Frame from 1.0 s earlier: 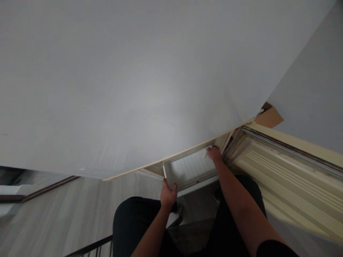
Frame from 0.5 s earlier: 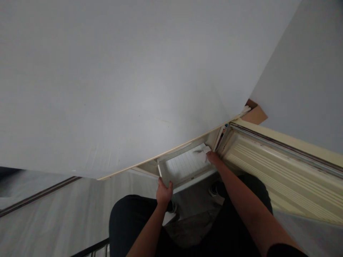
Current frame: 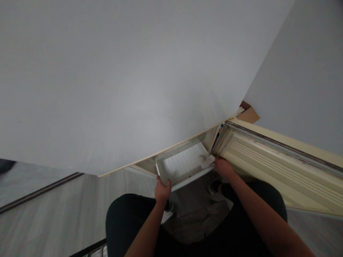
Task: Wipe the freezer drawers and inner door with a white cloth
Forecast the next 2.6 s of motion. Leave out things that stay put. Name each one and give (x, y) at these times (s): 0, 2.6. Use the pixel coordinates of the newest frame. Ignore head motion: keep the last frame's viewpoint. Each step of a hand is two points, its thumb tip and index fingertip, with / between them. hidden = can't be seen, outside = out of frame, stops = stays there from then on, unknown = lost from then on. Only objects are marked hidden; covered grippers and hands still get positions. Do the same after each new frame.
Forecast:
white cloth: (208, 161) (196, 170)
right hand: (214, 163)/(213, 163) (198, 173)/(197, 170)

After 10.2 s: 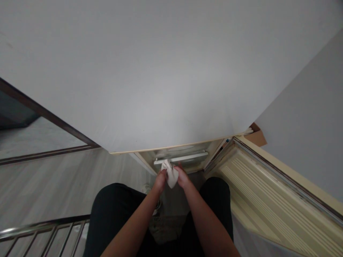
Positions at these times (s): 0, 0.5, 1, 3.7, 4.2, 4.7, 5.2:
white cloth: (170, 173) (176, 161) (167, 183) hidden hidden (204, 156) (185, 180)
left hand: (168, 169)/(169, 167) (170, 154)/(173, 155) (164, 175)/(166, 175) unknown
right hand: (173, 165)/(172, 165) (180, 166)/(182, 164) unknown

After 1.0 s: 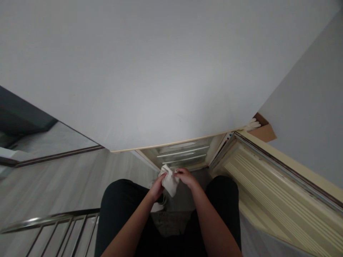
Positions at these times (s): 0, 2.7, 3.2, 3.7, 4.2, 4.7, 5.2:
white cloth: (169, 180) hidden hidden (207, 152) (186, 176) (190, 164) (194, 171)

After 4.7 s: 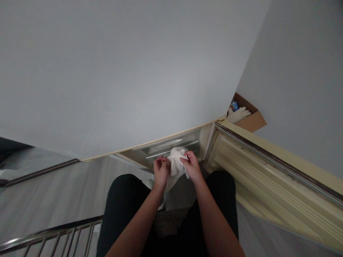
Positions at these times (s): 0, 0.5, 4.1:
white cloth: (176, 163) (182, 169) (179, 176)
shallow white freezer drawer: (189, 155) (189, 155) (179, 164)
left hand: (168, 159)/(165, 158) (180, 165)/(178, 163) (166, 175)/(164, 175)
right hand: (180, 159)/(183, 156) (180, 161)/(179, 158) (168, 178)/(170, 179)

